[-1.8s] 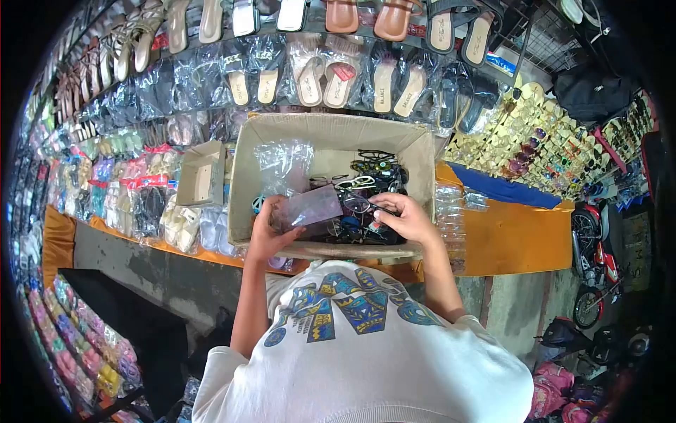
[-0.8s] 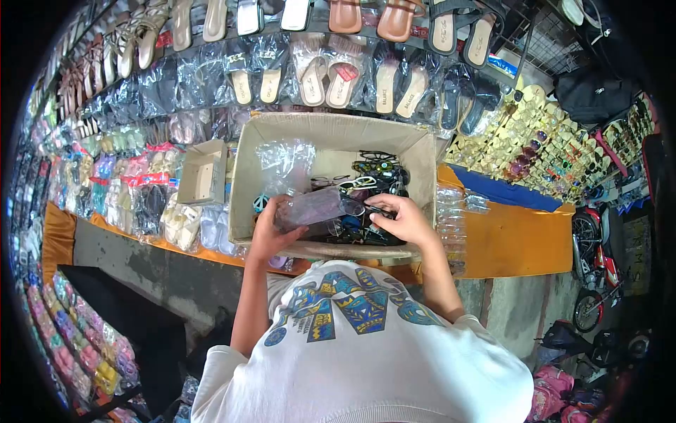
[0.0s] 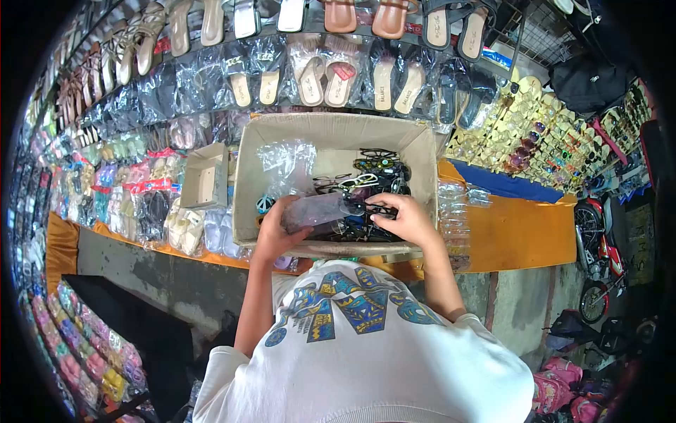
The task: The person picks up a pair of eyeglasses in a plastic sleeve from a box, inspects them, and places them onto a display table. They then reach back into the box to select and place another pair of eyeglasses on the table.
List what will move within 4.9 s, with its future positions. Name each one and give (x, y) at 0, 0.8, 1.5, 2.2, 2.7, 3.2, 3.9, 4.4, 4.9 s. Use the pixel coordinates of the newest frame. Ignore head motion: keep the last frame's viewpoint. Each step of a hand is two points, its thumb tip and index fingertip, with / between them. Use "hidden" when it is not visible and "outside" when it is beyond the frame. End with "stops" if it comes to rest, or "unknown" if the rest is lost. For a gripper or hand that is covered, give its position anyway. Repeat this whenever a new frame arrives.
dark thin-framed eyeglasses: (365, 209) (342, 208) (323, 212) (318, 225) (321, 258) (339, 314) (474, 265) (491, 217) (480, 208)
clear plastic sleeve: (318, 209) (317, 212) (315, 211) (315, 223) (319, 256) (339, 314) (474, 265) (491, 217) (480, 208)
left hand: (308, 230)/(295, 199) (304, 225)/(298, 199) (307, 215)/(295, 197) (303, 225)/(296, 212) (296, 267)/(296, 250) (322, 326)/(319, 308) (465, 270)/(456, 258) (491, 215)/(480, 207) (481, 208)/(473, 205)
right hand: (375, 220)/(370, 204) (363, 206)/(358, 199) (352, 203)/(353, 198) (344, 227)/(344, 223) (355, 261)/(347, 255) (375, 317)/(371, 306) (489, 270)/(494, 262) (502, 224)/(504, 218) (491, 214)/(491, 207)

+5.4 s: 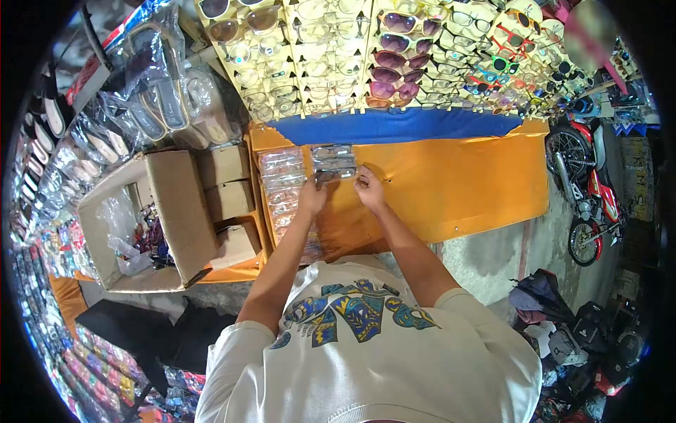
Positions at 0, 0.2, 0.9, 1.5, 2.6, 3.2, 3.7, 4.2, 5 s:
clear plastic sleeve: hidden hidden hidden hidden (114, 214) (121, 221) (94, 269) (101, 281) (113, 291)
left hand: (325, 184)/(319, 174) (324, 197)/(318, 189) (198, 315)/(194, 300) (149, 343)/(147, 335) (116, 300)/(118, 296) (89, 290)/(92, 287) (94, 285)/(95, 279) (99, 290)/(99, 286) (110, 293)/(108, 288)
right hand: (353, 183)/(359, 166) (355, 185)/(363, 169) (238, 238)/(236, 226) (141, 290)/(139, 285) (119, 232)/(125, 224) (126, 226)/(129, 222) (101, 280)/(101, 277) (108, 281)/(101, 265) (119, 292)/(119, 286)

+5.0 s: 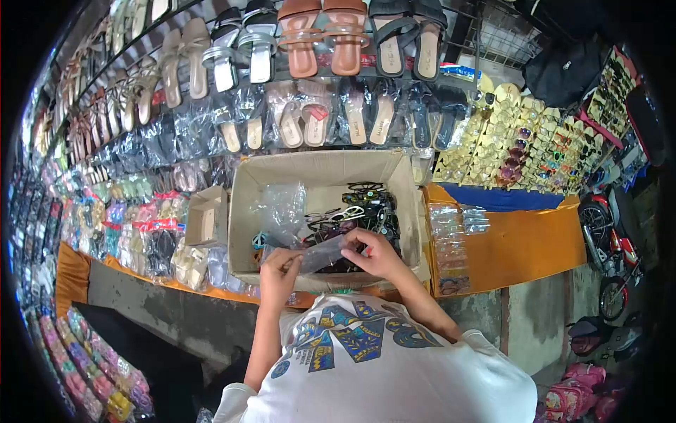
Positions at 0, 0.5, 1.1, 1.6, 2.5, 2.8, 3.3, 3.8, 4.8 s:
clear plastic sleeve: (320, 254) (336, 245) (340, 238) (339, 242) (316, 234) (316, 232) (313, 231) (311, 231) (321, 233)
black-framed eyeglasses: hidden hidden hidden hidden hidden (363, 185) (356, 225) (345, 239) (368, 217)
left hand: (299, 258)/(300, 252) (307, 251)/(310, 245) (301, 241)/(295, 235) (327, 261)/(321, 230) (313, 256)/(294, 233) (311, 253)/(294, 232) (308, 249)/(292, 229) (307, 248)/(291, 229) (315, 251)/(299, 226)
right hand: (345, 251)/(346, 246) (363, 241)/(361, 239) (372, 234)/(368, 233) (365, 240)/(363, 238) (343, 203)/(349, 200) (365, 187)/(368, 180) (364, 235)/(353, 225) (349, 252)/(341, 233) (377, 223)/(374, 210)

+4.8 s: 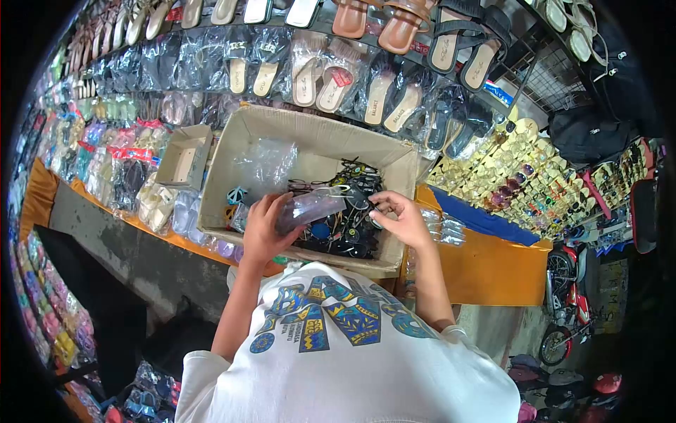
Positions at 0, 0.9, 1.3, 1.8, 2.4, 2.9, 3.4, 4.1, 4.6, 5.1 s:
clear plastic sleeve: (312, 208) (301, 211) (291, 209) (294, 212) (287, 229) (279, 254) (304, 266) (476, 259) (460, 254) (454, 248)
black-framed eyeglasses: (365, 204) (334, 208) (313, 213) (299, 214) (289, 231) (281, 256) (304, 268) (476, 259) (460, 254) (454, 248)
left hand: (300, 226)/(290, 195) (285, 231)/(269, 191) (275, 213)/(267, 197) (278, 213)/(272, 198) (275, 234)/(271, 221) (263, 256)/(259, 242) (269, 266)/(278, 251) (462, 257)/(461, 248) (460, 257)/(454, 249) (458, 253)/(451, 244)
right hand: (373, 214)/(373, 199) (345, 210)/(356, 195) (338, 213)/(338, 201) (333, 212)/(333, 203) (319, 241)/(320, 234) (305, 269)/(315, 258) (333, 273)/(340, 266) (490, 264)/(492, 262) (468, 258)/(468, 256) (459, 253)/(458, 248)

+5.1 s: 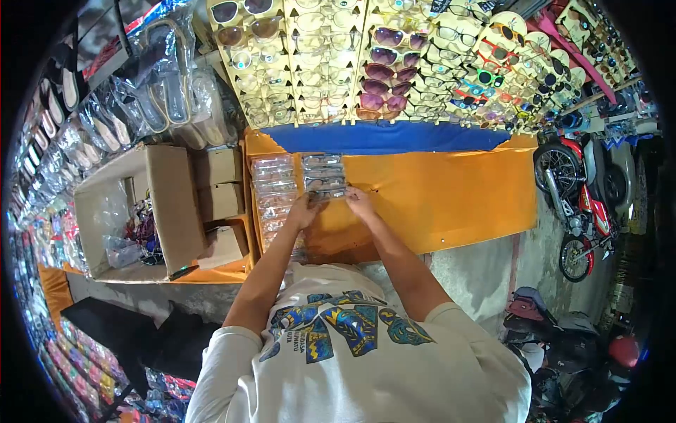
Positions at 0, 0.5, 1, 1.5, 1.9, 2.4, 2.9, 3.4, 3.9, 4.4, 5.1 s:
clear plastic sleeve: hidden hidden hidden hidden hidden (112, 201) (81, 222) (85, 246) (101, 248) (105, 249) (96, 248)
left hand: (323, 204)/(316, 193) (318, 207)/(312, 196) (234, 249)/(233, 237) (106, 268)/(103, 262) (89, 239)/(85, 234) (101, 193)/(104, 190) (80, 217)/(78, 215) (87, 257)/(81, 255) (92, 255)/(90, 236) (98, 261)/(92, 239) (99, 264)/(88, 245)
right hand: (345, 196)/(344, 188) (349, 200)/(349, 187) (349, 209)/(350, 201) (199, 216)/(196, 208) (132, 251)/(130, 245) (135, 250)/(135, 244) (130, 250)/(130, 245) (95, 248)/(93, 244) (114, 255)/(112, 249) (120, 254)/(114, 243) (119, 227)/(119, 221)

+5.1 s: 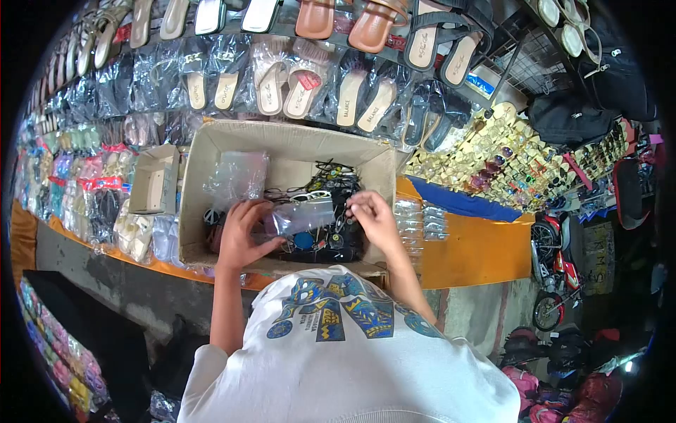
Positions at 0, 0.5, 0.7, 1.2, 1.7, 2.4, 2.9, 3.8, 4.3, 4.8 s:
clear plastic sleeve: (300, 218) (287, 202) (282, 199) (288, 198) (291, 197) (285, 196) (284, 193) (286, 199) (290, 204) (296, 205)
dark rectangular eyeglasses: hidden hidden hidden hidden hidden hidden hidden (335, 204) (332, 204) (364, 189)
left hand: (282, 241)/(272, 208) (271, 224)/(254, 193) (270, 223)/(252, 194) (272, 223)/(256, 193) (271, 223)/(259, 195) (270, 221)/(255, 193) (268, 219)/(253, 190) (270, 222)/(255, 193) (273, 228)/(256, 196) (275, 232)/(263, 197)
right hand: (353, 207)/(353, 200) (350, 177)/(347, 175) (348, 179)/(346, 176) (351, 193)/(355, 185) (333, 223)/(332, 213) (330, 180)/(329, 179) (335, 181)/(334, 174) (336, 207)/(336, 200) (335, 207)/(343, 200) (390, 194)/(389, 182)

